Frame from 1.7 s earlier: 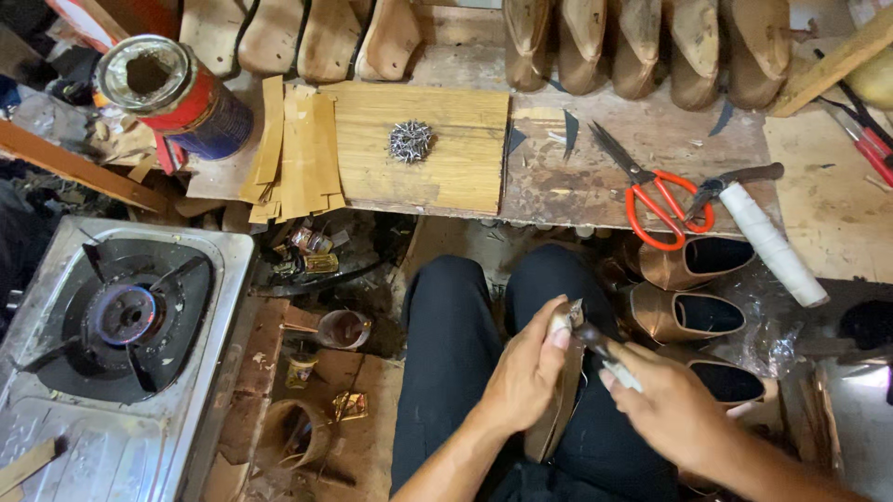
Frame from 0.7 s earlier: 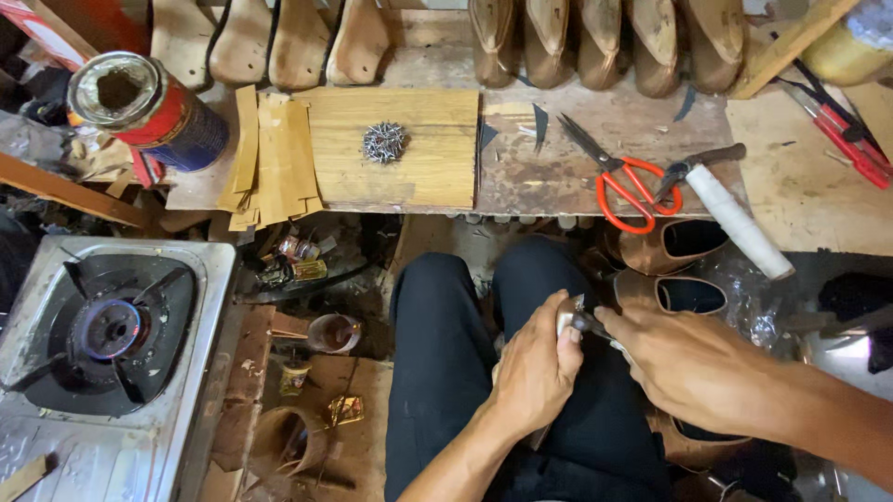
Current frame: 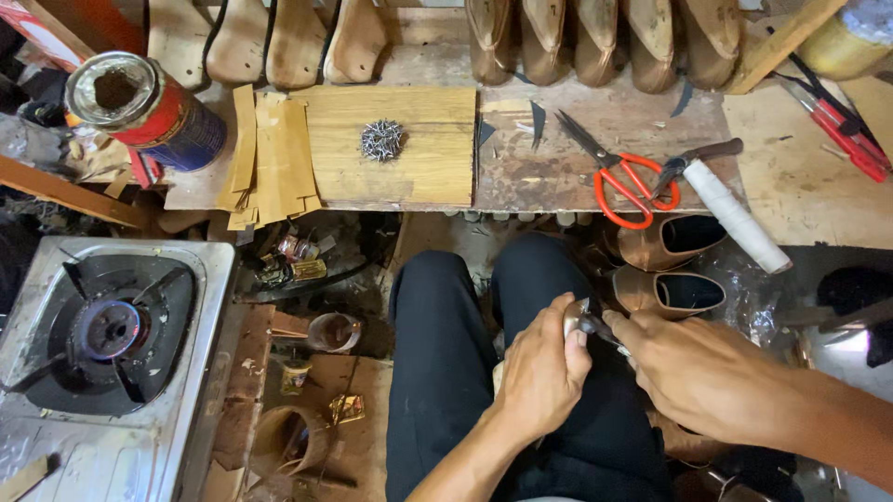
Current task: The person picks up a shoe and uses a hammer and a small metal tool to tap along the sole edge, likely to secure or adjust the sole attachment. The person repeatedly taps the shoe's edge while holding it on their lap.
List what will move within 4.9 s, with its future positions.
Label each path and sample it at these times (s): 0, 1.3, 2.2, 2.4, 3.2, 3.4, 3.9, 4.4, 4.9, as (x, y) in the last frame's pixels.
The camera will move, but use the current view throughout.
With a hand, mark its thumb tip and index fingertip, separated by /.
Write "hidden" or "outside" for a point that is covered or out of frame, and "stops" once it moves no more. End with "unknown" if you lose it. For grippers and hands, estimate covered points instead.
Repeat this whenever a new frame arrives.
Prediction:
brown shoe on a last with tan insole: (558, 363) (555, 371) (537, 392) (536, 386) (522, 362) (522, 363) (519, 361) (516, 353) (515, 351)
metal pincers with white-wrapped handles: (613, 340) (610, 361) (569, 373) (573, 388) (563, 417) stops
hammer with white-wrapped handle: (726, 205) (726, 205) (726, 205) (726, 205) (625, 272) (566, 308) (571, 322) (639, 301) (576, 325)
left hand: (578, 334)/(565, 296) (571, 345)/(559, 306) (531, 330)/(544, 316) (523, 328)/(529, 311) (509, 306)/(509, 276) (508, 303)/(509, 278) (506, 306)/(501, 275) (457, 272)/(515, 275) (453, 271)/(514, 271)
right hand: (640, 381)/(614, 327) (613, 389)/(607, 357) (576, 400)/(575, 364) (577, 410)/(573, 375) (606, 292)/(606, 280) (558, 336)/(562, 315) (561, 331)/(568, 326) (641, 299)/(631, 267) (540, 320)/(538, 290)

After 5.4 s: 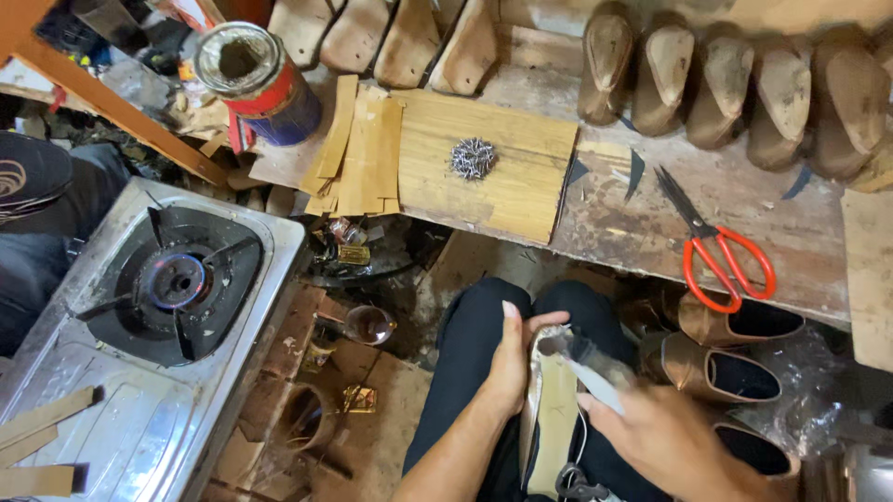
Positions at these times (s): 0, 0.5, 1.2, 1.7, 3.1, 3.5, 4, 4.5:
brown shoe on a last with tan insole: (553, 411) (553, 411) (547, 408) (550, 428) (564, 440) (588, 444) (553, 426) (548, 429)
metal pincers with white-wrapped handles: (587, 489) (587, 489) (587, 489) outside (660, 457) (666, 448) (675, 373) (535, 154)
hammer with white-wrapped handle: (603, 388) (642, 419) (817, 274) (859, 325) stops
left hand: (504, 307)/(567, 318) (499, 305)/(561, 313) (536, 330)/(548, 322) (534, 373)/(544, 346) (554, 396)/(557, 365) (589, 426)/(592, 385) (541, 373)/(548, 348) (533, 390)/(539, 359)
right hand: (590, 406)/(595, 373) (628, 421)/(626, 375) (790, 301)/(813, 269) (603, 500)/(581, 478) (655, 467)/(628, 450) (675, 472)/(652, 462) (665, 386)/(631, 353) (552, 170)/(541, 153)

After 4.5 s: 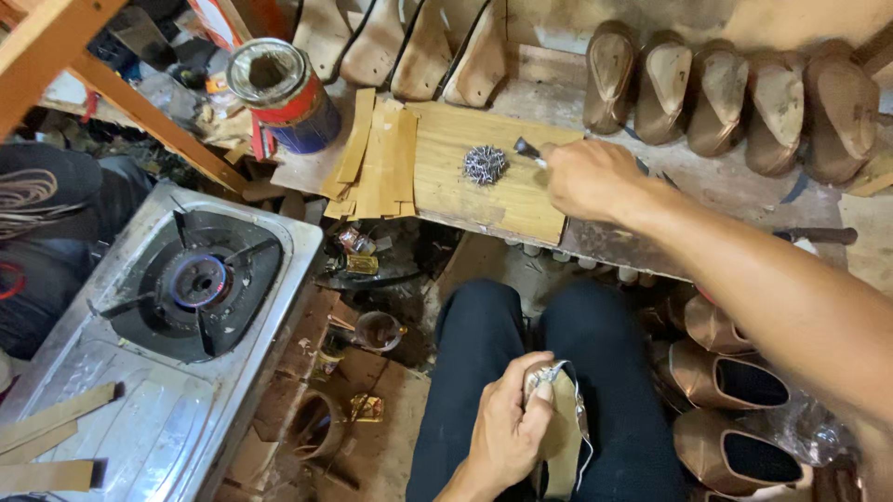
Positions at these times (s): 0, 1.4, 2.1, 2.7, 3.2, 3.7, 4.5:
brown shoe on a last with tan insole: (561, 427) (613, 459) (636, 490) (625, 485) (619, 435) (559, 389) (580, 402)
metal pincers with white-wrapped handles: (544, 162) outside outside outside (705, 470) (607, 415) (660, 460)
left hand: (545, 388)/(551, 359) (622, 462)/(618, 416) outside/(662, 451) outside/(662, 444) (639, 468)/(621, 394) (538, 371)/(555, 334) (592, 437)/(587, 373)
right hand: (559, 179)/(548, 163) outside outside outside/(711, 492) outside/(688, 421) (640, 426)/(606, 366) (688, 481)/(630, 404)

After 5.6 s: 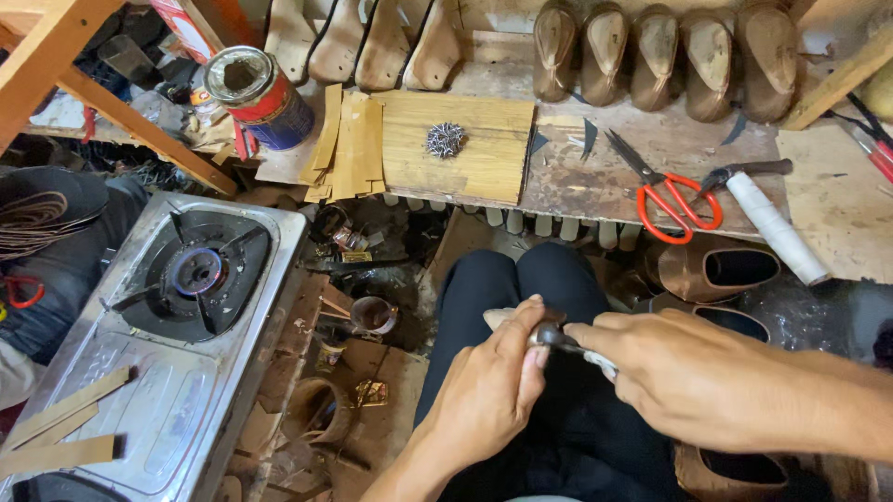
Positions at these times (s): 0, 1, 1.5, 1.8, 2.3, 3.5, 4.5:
brown shoe on a last with tan insole: (530, 326) (529, 339) (521, 335) (522, 340) (522, 340) (521, 352) (514, 353)
metal pincers with white-wrapped handles: (592, 357) (582, 387) (550, 368) (563, 386) (545, 385) (556, 430) (554, 426)
left hand: (540, 357)/(536, 309) (522, 358)/(524, 317) (499, 340)/(509, 300) (505, 364)/(511, 325) (498, 358)/(503, 321) (511, 397)/(511, 349) (494, 403)/(493, 348)
right hand: (615, 387)/(569, 337) (585, 403)/(565, 385) (552, 381)/(539, 330) (565, 410)/(537, 349) (543, 399)/(534, 348) (560, 455)/(546, 389) (545, 442)/(536, 446)

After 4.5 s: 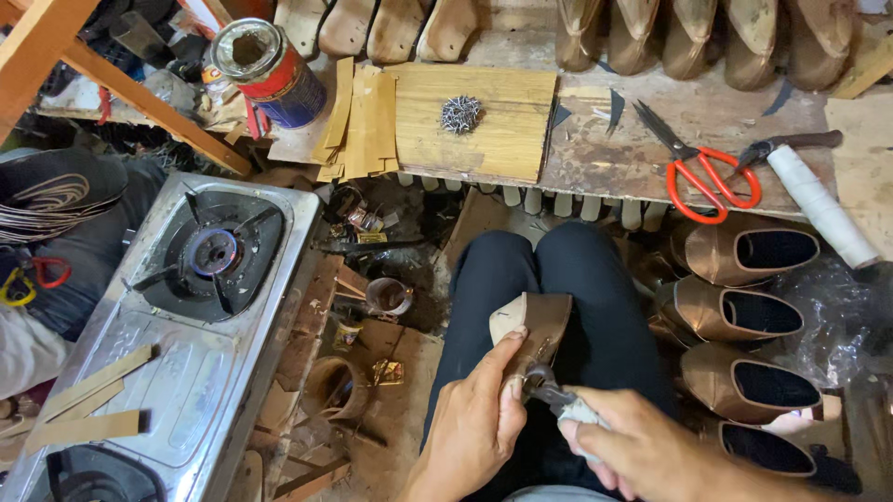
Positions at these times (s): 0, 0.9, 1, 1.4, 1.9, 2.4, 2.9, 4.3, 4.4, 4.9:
brown shoe on a last with tan insole: (534, 337) (536, 336) (535, 335) (532, 331) (536, 335) (533, 329) (529, 325) (522, 322) (529, 326) (486, 338)
metal pincers with white-wrapped handles: (575, 413) (566, 424) (570, 423) (572, 409) (572, 427) (568, 407) (552, 398) (572, 401) (576, 402) (577, 337)
left hand: (513, 388)/(511, 332) (511, 389)/(514, 340) (512, 389)/(515, 340) (508, 385)/(513, 336) (518, 400)/(521, 345) (509, 384)/(515, 340) (499, 365)/(510, 332) (492, 347)/(495, 307) (506, 359)/(508, 316) (430, 315)/(456, 301)
right hand: (565, 429)/(556, 432) (569, 427)/(540, 427) (577, 425)/(546, 430) (566, 423)/(548, 421) (589, 438)/(556, 444) (556, 422)/(563, 416) (552, 412)/(555, 404) (574, 418)/(560, 407) (586, 425)/(557, 387) (577, 346)/(551, 310)

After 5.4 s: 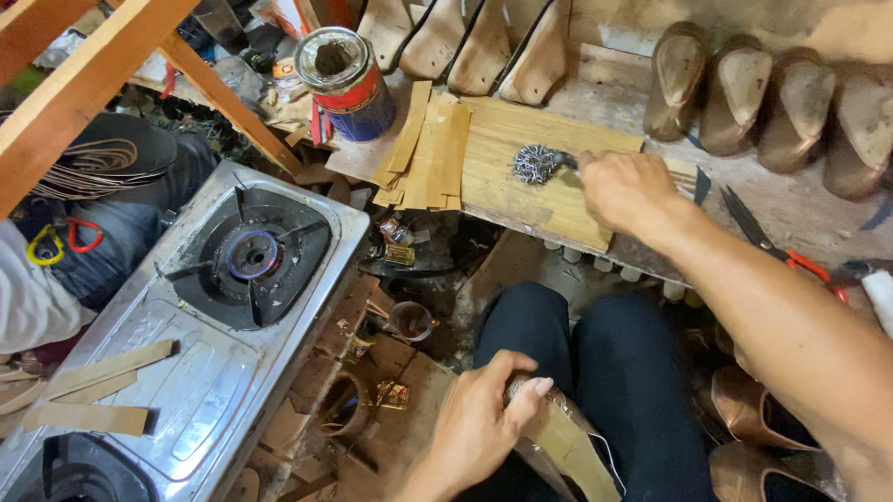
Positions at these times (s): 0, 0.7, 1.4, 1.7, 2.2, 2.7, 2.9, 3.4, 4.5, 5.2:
brown shoe on a last with tan insole: (565, 446) (594, 434) (590, 438) (588, 437) (591, 433) (595, 430) (595, 425) (618, 452) outside (623, 491)
metal pincers with white-wrapped handles: (583, 167) (650, 208) stops
hammer with white-wrapped handle: (879, 296) outside (729, 458) (670, 428) (798, 443) outside (682, 378) (761, 423) outside outside
left hand: (541, 386)/(529, 370) (630, 335)/(627, 342) (620, 338)/(618, 347) (619, 335)/(618, 341) (574, 310)/(615, 342) (568, 307)/(620, 339) (573, 307)/(623, 341) (626, 384)/(646, 390) (644, 489)/(647, 433) (635, 468)/(639, 408)
right hand: (590, 175)/(586, 163) (851, 327)/outside (709, 444)/(717, 412) (655, 440)/(668, 406) (747, 447)/(764, 399) (805, 435)/(795, 405) (667, 412)/(668, 376) (746, 454)/(748, 414) outside outside/(718, 476)

